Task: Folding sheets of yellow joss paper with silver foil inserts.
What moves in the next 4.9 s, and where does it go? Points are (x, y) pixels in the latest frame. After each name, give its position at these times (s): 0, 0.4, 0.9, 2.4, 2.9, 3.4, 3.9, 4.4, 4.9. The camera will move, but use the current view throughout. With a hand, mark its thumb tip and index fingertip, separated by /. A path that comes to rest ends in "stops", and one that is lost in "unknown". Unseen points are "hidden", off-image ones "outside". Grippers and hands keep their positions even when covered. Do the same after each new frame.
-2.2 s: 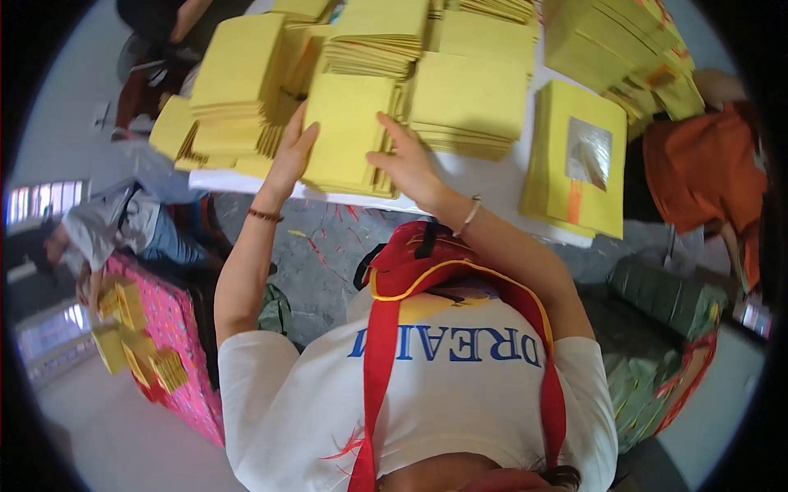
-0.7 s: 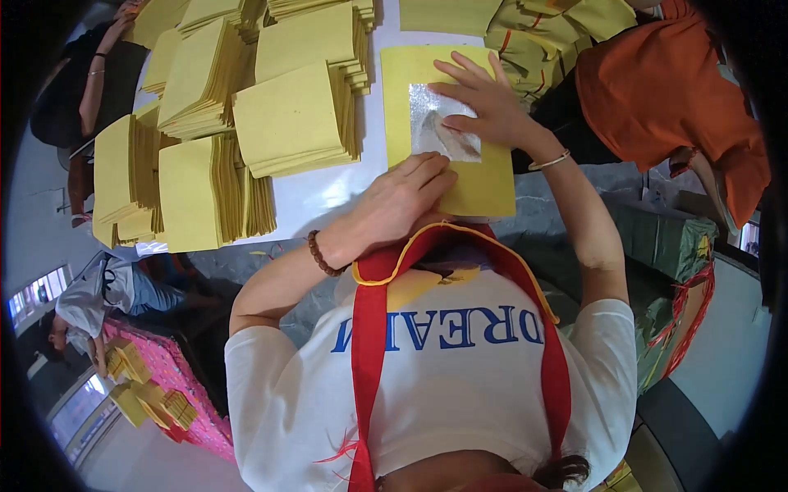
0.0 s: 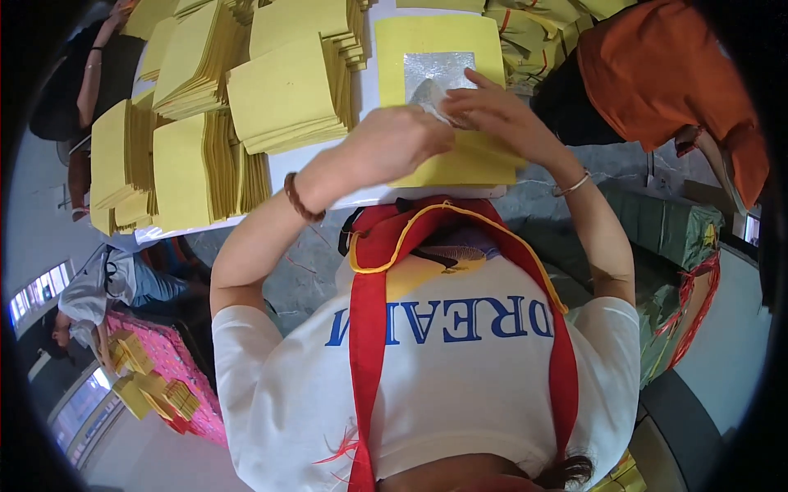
yellow joss paper sheet with silver foil: (441, 92) (441, 86) (442, 86) (442, 84) (442, 92) (442, 90) (444, 90) (441, 66) (445, 73)
left hand: (432, 155)/(444, 131) (440, 116)/(436, 126) (434, 124)/(433, 132) (426, 116)/(449, 95) (413, 139)/(425, 124) (404, 138)/(426, 115) (409, 108)/(412, 96) (404, 66)/(397, 82) (414, 104)/(389, 63)
right hand: (470, 127)/(453, 115) (484, 144)/(467, 116) (482, 147)/(464, 120) (505, 151)/(468, 109) (487, 140)/(469, 101) (496, 129)/(474, 108) (497, 111)/(489, 95) (485, 83)/(481, 51) (501, 102)/(494, 73)

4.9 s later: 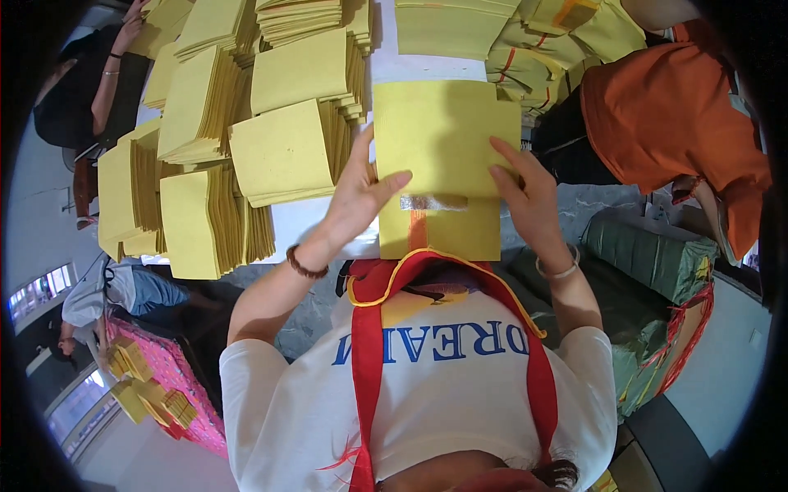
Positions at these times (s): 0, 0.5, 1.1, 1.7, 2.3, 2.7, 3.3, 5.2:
yellow joss paper sheet with silver foil: (443, 141) (448, 175) (450, 174) (449, 173) (449, 178) (450, 175) (440, 198) (217, 206)
stack of folded yellow joss paper: (193, 224) (193, 224) (193, 224) (193, 224) (193, 224) (193, 224) (193, 224) (220, 210)
left hand: (411, 177)/(389, 127) (403, 194)/(369, 141) (401, 185)/(380, 136) (472, 209)/(489, 165) (473, 218)/(486, 167) (474, 228)/(488, 168) (420, 245)/(450, 220) (199, 220)/(198, 192)
right hand: (496, 173)/(492, 143) (494, 202)/(494, 174) (492, 199)/(491, 172) (490, 197)/(491, 172) (494, 207)/(514, 175) (494, 194)/(519, 156) (547, 184)/(534, 128) (235, 222)/(254, 172)

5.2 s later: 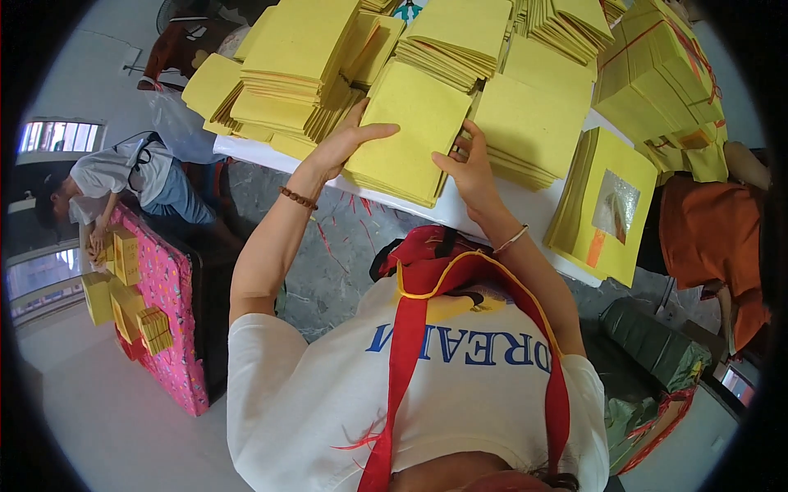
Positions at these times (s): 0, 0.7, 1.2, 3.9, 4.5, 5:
stack of folded yellow joss paper: (406, 135) (558, 188) (573, 197) (515, 175) (514, 178) (452, 151)
left hand: (396, 128)/(378, 104) (528, 195)/(495, 84) (575, 206)/(553, 106) (508, 202)/(458, 103) (509, 203)/(460, 106) (448, 150)/(407, 95)
right hand: (432, 155)/(461, 123) (570, 173)/(543, 140) (582, 173)/(554, 141) unknown

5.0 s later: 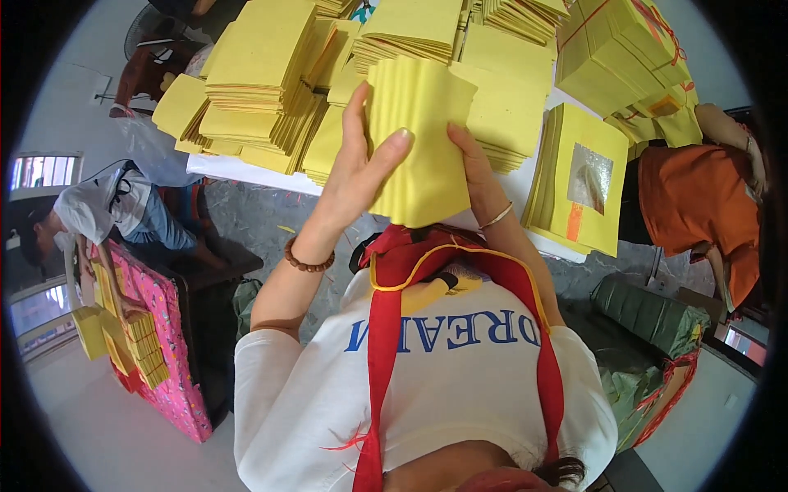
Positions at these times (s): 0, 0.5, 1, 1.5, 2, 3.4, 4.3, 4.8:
stack of folded yellow joss paper: (416, 141) (365, 125) (367, 128) (371, 122) (364, 122) (373, 121) (371, 114) (371, 114)
left hand: (409, 138)/(366, 91) (337, 108)/(348, 91) (347, 101)/(345, 95) (348, 108)/(317, 72) (344, 143)/(341, 110) (343, 128)/(318, 83) (550, 238)/(570, 211) (555, 229)/(556, 221)
right hand: (445, 123)/(421, 112) (394, 130)/(398, 106) (397, 137)/(392, 117) (395, 147)/(417, 111) (396, 168)/(408, 128) (402, 200)/(408, 141) (581, 215)/(576, 198) (580, 210)/(574, 193)

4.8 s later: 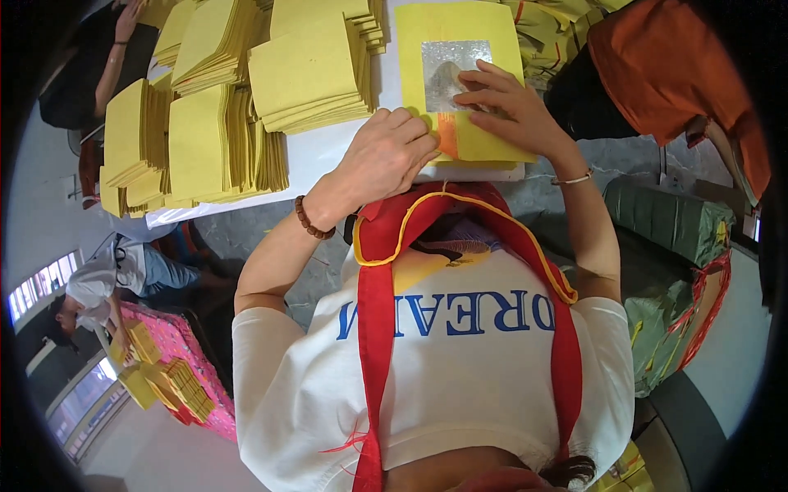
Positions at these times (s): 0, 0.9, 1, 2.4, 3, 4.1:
yellow joss paper sheet with silver foil: (459, 82) (458, 81) (457, 81) (462, 76) (471, 108) (473, 80)
left hand: (431, 156)/(428, 146) (425, 143)/(417, 138) (424, 143)/(417, 138) (424, 131)/(433, 98) (426, 149)/(450, 132) (431, 74)/(422, 87)
right hand: (474, 118)/(461, 102) (478, 129)/(463, 100) (478, 129)/(464, 100) (504, 109)/(484, 88) (525, 151)/(507, 131) (511, 108)/(510, 83)

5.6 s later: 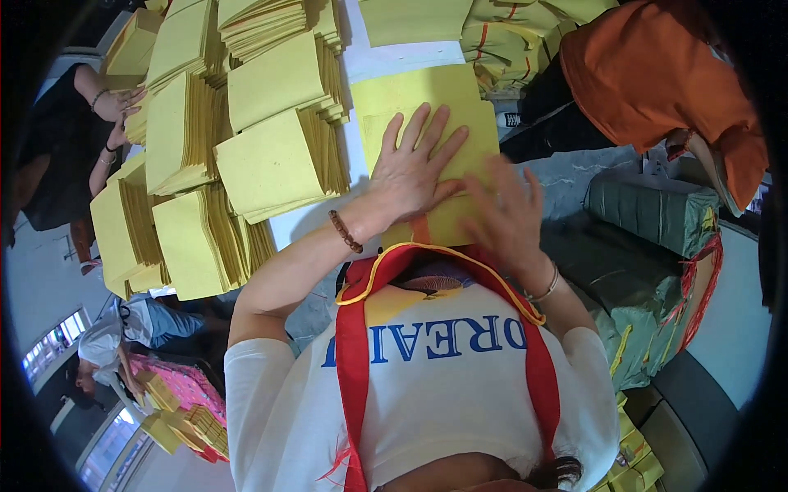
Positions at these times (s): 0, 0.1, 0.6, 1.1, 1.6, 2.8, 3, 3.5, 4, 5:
yellow joss paper sheet with silver foil: (431, 150) (432, 151) (432, 146) (444, 169) (395, 128) (200, 225) (183, 242) (183, 256) stops
yellow joss paper sheet with silver foil: (437, 221) (437, 221) (437, 221) (437, 221) (437, 221) (437, 221) (437, 221) (424, 173) (424, 179) (424, 170)
left hand: (457, 184)/(464, 130) (455, 184)/(463, 133) (450, 194)/(468, 165) (447, 194)/(462, 167) (322, 203)/(282, 171) (177, 240)/(170, 219) (156, 256)/(149, 235) (401, 247)/(405, 215) (401, 228)/(391, 224) (389, 209)/(390, 211)
right hand: (472, 207)/(483, 165) (454, 234)/(460, 187) (509, 177)/(497, 153) (490, 76)/(479, 54) (417, 139)/(407, 63) (460, 121)/(447, 96) (478, 132)/(467, 107) (453, 199)/(444, 180) (452, 203)/(441, 185) (494, 162)/(454, 173)

